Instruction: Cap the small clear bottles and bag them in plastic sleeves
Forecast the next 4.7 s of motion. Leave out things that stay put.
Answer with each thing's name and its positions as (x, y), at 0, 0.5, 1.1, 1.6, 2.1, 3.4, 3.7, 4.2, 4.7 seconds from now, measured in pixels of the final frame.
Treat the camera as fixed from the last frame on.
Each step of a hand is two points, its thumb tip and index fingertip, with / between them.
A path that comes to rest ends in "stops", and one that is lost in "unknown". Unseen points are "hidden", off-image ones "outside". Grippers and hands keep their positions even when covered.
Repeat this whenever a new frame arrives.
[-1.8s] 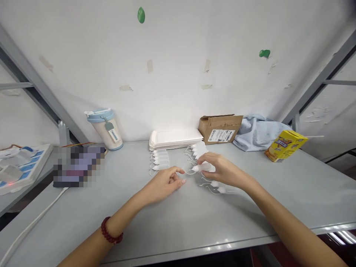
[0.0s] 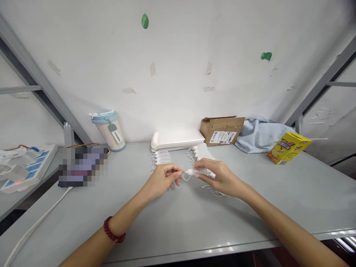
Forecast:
small clear dropper bottle: (197, 171) (198, 171) (197, 172) (194, 175) (193, 175) (162, 150) (163, 151) hidden hidden
left hand: (184, 172)/(184, 177) (183, 172)/(184, 177) (183, 173)/(184, 179) (183, 177)/(185, 183) (183, 177)/(185, 182) (153, 151)/(153, 153) (152, 150)/(152, 150) (162, 156)/(163, 153) (167, 161)/(168, 157)
right hand: (197, 175)/(194, 171) (197, 174)/(194, 170) (198, 174)/(194, 171) (199, 175)/(189, 175) (196, 177)/(189, 175) (206, 160)/(197, 159) (211, 160)/(203, 161) (213, 165)/(210, 162) (218, 166)/(215, 163)

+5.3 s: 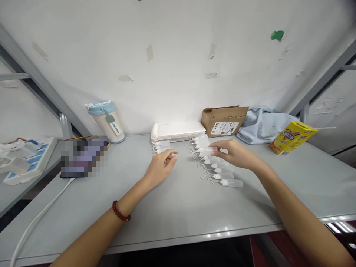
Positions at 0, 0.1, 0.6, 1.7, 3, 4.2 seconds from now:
small clear dropper bottle: (209, 152) (205, 151) (199, 155) (198, 156) (194, 162) (184, 154)
left hand: (176, 157)/(178, 154) (181, 159)/(183, 154) (183, 158)/(185, 163) (184, 159)/(184, 168) (187, 166)/(185, 174) (172, 152)/(171, 160)
right hand: (213, 152)/(209, 151) (209, 152)/(205, 155) (204, 154)/(202, 161) (203, 154)/(202, 162) (199, 161)/(202, 171) (199, 156)/(197, 159)

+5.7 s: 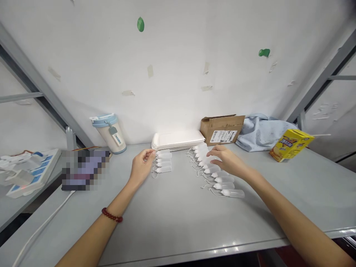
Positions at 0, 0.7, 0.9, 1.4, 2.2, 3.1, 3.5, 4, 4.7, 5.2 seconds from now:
small clear dropper bottle: (208, 161) (209, 162) (208, 162) (197, 162) (194, 166) (191, 172) (191, 170) (190, 170) (165, 157) (166, 159)
left hand: (155, 152)/(155, 152) (169, 162)/(170, 161) (172, 165)/(174, 164) (183, 172)/(185, 173) (183, 168)/(181, 177) (183, 173)/(181, 180) (182, 169)/(181, 176) (182, 172)/(180, 179) (156, 158)/(156, 161) (157, 160)/(157, 163)
right hand: (213, 160)/(207, 158) (213, 160)/(211, 162) (212, 162)/(210, 162) (202, 160)/(200, 162) (200, 162)/(198, 168) (195, 170)/(197, 177) (195, 169)/(194, 174) (195, 168)/(195, 174) (207, 155)/(205, 157) (209, 158)/(205, 157)

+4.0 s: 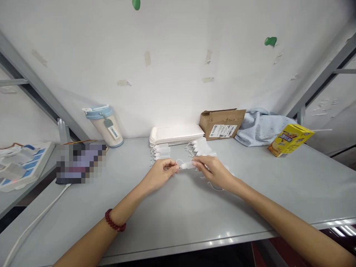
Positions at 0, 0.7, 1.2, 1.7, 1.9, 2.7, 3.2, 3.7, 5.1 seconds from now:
small clear dropper bottle: (189, 165) (163, 151) (164, 153) (163, 152) (163, 152) hidden hidden hidden hidden
small clear dropper bottle: hidden hidden hidden hidden (209, 154) (199, 153) (193, 157) (191, 160) (189, 166)
left hand: (181, 167)/(179, 173) (154, 152)/(154, 156) (155, 154)/(155, 157) (151, 147)/(149, 153) (150, 146)/(150, 154) (177, 163)/(178, 159) (180, 165)/(181, 168) (177, 159)/(177, 166) (178, 166)/(178, 173)
right hand: (194, 162)/(193, 169) (206, 150)/(204, 152) (208, 152)/(203, 152) (207, 153)/(203, 152) (207, 155)/(204, 151) (202, 152)/(197, 152) (200, 155)/(195, 158) (198, 157)/(193, 160) (194, 163)/(193, 170)

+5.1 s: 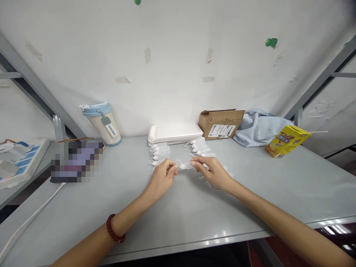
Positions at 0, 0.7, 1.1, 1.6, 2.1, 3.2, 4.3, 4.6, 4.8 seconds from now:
small clear dropper bottle: (188, 165) (188, 163) (187, 167) (162, 155) (162, 156) (165, 159) hidden hidden hidden
left hand: (177, 165)/(176, 172) (178, 163)/(175, 171) (178, 167)/(174, 174) (152, 153)/(150, 157) (153, 155)/(150, 161) (160, 165)/(159, 159) (172, 168)/(174, 161) (170, 168)/(170, 161) (170, 168)/(170, 159)
right hand: (193, 162)/(192, 169) (193, 160)/(194, 169) (191, 163)/(194, 175) (203, 149)/(201, 150) (205, 151)/(203, 151) (206, 151)/(201, 148) stops

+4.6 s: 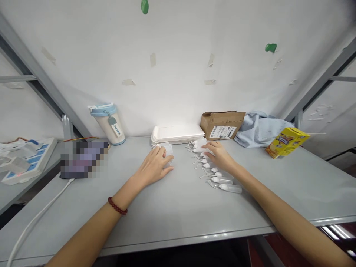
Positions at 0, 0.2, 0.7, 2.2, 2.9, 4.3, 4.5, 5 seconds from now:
small clear dropper bottle: (204, 149) (204, 149) (204, 149) (194, 152) (194, 155) (194, 157) stops
left hand: (173, 167)/(173, 160) (172, 167)/(173, 158) (170, 167)/(170, 159) (174, 161)/(176, 156) (179, 167)/(181, 167) (179, 162)/(180, 167) stops
right hand: (205, 152)/(201, 149) (205, 152)/(201, 149) (205, 152)/(201, 149) (202, 151)/(198, 151) (202, 150)/(199, 153) (201, 150)/(200, 157) stops

